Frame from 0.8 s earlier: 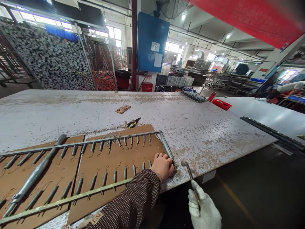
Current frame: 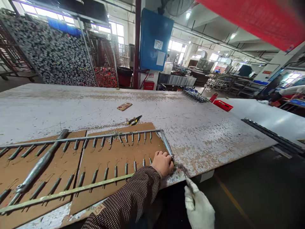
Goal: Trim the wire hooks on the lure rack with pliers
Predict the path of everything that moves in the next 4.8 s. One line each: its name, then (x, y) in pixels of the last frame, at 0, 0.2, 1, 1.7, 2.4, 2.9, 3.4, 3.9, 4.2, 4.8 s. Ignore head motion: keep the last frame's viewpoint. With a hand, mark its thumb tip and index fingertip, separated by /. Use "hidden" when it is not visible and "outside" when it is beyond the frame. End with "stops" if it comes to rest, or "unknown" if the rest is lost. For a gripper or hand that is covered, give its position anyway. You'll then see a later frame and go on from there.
L-shaped metal socket wrench: (187, 177) (181, 170) (190, 167) (182, 169) (185, 170) (190, 167) (182, 170) (193, 166) (192, 166) (196, 165)
right hand: (187, 185)/(187, 177) (186, 185)/(186, 176) (188, 181)/(189, 173) (185, 181)/(185, 172) (189, 181)/(190, 171) (189, 180)/(191, 172) (187, 180)/(186, 171) (190, 180)/(191, 170) stops

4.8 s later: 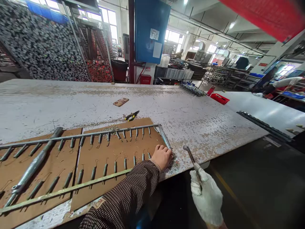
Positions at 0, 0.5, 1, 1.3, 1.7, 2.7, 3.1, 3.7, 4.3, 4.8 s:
L-shaped metal socket wrench: (193, 162) (182, 167) (189, 162) (191, 161) (180, 166) (187, 166) (192, 159) (192, 161) (192, 159) (187, 165)

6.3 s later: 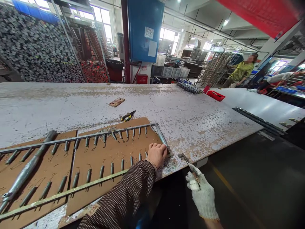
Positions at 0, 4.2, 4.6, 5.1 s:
L-shaped metal socket wrench: (190, 167) hidden (131, 144) (113, 134)
left hand: (166, 149)/(165, 151) (103, 142)/(102, 143) (105, 141)/(103, 144) (106, 142)/(103, 145)

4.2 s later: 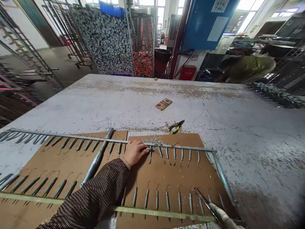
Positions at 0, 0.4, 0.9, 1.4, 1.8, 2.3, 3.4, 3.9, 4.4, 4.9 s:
L-shaped metal socket wrench: hidden (184, 172) (164, 150) (164, 151) (167, 150) (162, 153) (162, 151) (163, 150) (162, 151) (156, 150)

